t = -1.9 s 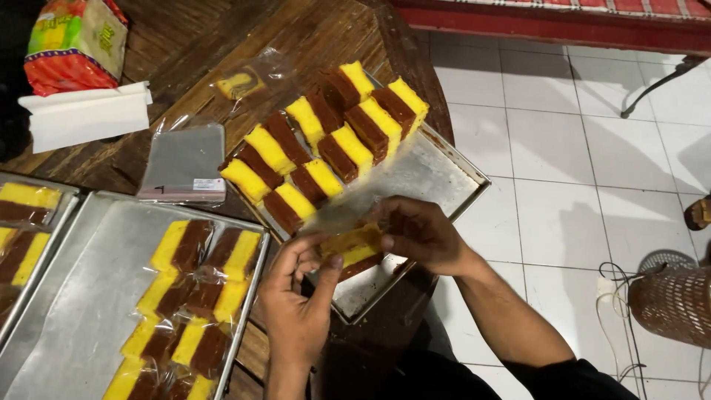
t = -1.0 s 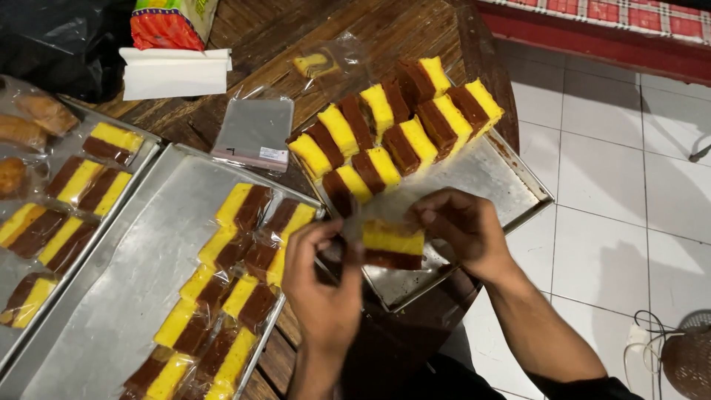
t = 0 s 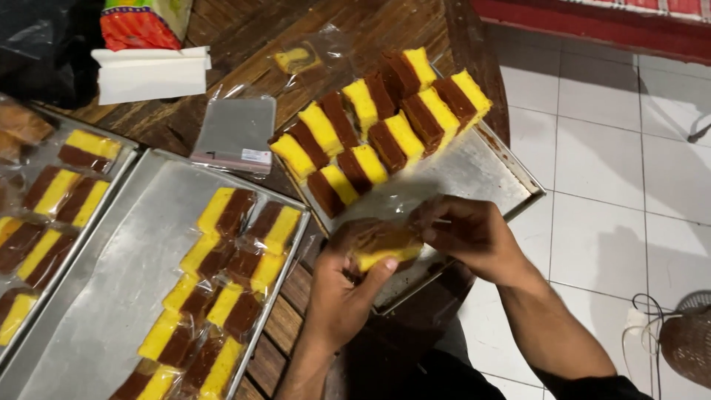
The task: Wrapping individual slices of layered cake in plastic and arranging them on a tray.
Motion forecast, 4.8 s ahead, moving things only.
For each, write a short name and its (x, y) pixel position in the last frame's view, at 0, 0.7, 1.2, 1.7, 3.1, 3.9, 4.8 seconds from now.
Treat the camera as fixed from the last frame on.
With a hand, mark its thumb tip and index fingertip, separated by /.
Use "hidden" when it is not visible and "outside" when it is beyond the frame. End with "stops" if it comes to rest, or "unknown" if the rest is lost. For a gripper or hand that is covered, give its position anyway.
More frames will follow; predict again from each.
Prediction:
layered cake slice in clear plastic bag: (386, 247) (389, 224) (396, 238) (396, 239) (388, 244) (395, 246) (402, 246)
left hand: (392, 258)/(391, 229) (369, 247)/(379, 237) (391, 277)/(391, 269) (379, 277)/(378, 274) (362, 268)/(361, 271) (357, 251)/(360, 249) (365, 250)/(366, 249)
right hand: (426, 237)/(417, 227) (426, 229)/(422, 228) (434, 259)/(432, 248) (440, 258)/(443, 250) (430, 245)/(427, 247) (433, 243)/(434, 234) (434, 234)/(429, 227)

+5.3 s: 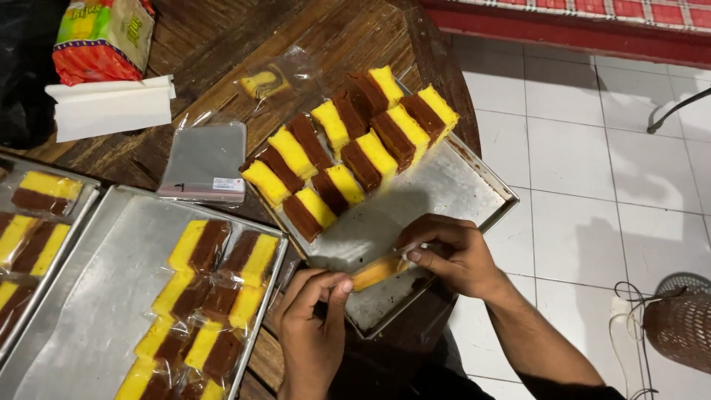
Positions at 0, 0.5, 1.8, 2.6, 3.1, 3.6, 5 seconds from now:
layered cake slice in clear plastic bag: (377, 271) (376, 276) (377, 275) (371, 274) (366, 276) (369, 276) (367, 234)
left hand: (347, 281)/(348, 277) (344, 281)/(347, 277) (346, 282)/(350, 278) (338, 280)/(346, 275) (334, 284)/(340, 279) (337, 285)/(342, 280) (330, 255)/(335, 246)
right hand: (408, 253)/(402, 248) (405, 265)/(399, 257) (484, 253)/(458, 218) (513, 258)/(571, 172) unknown

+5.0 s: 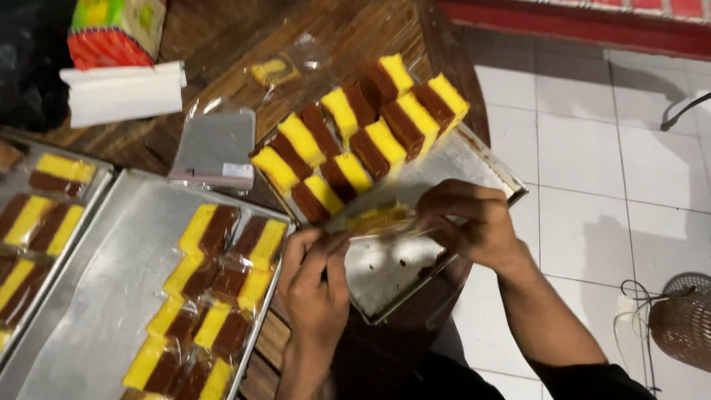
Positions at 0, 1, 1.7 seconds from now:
layered cake slice in clear plastic bag: (378, 220) (380, 241) (378, 243)
left hand: (341, 240)/(346, 231) (352, 275)/(354, 279) (351, 272)/(350, 282)
right hand: (420, 217)/(418, 221) (422, 243)/(421, 247) (416, 245)/(416, 249)

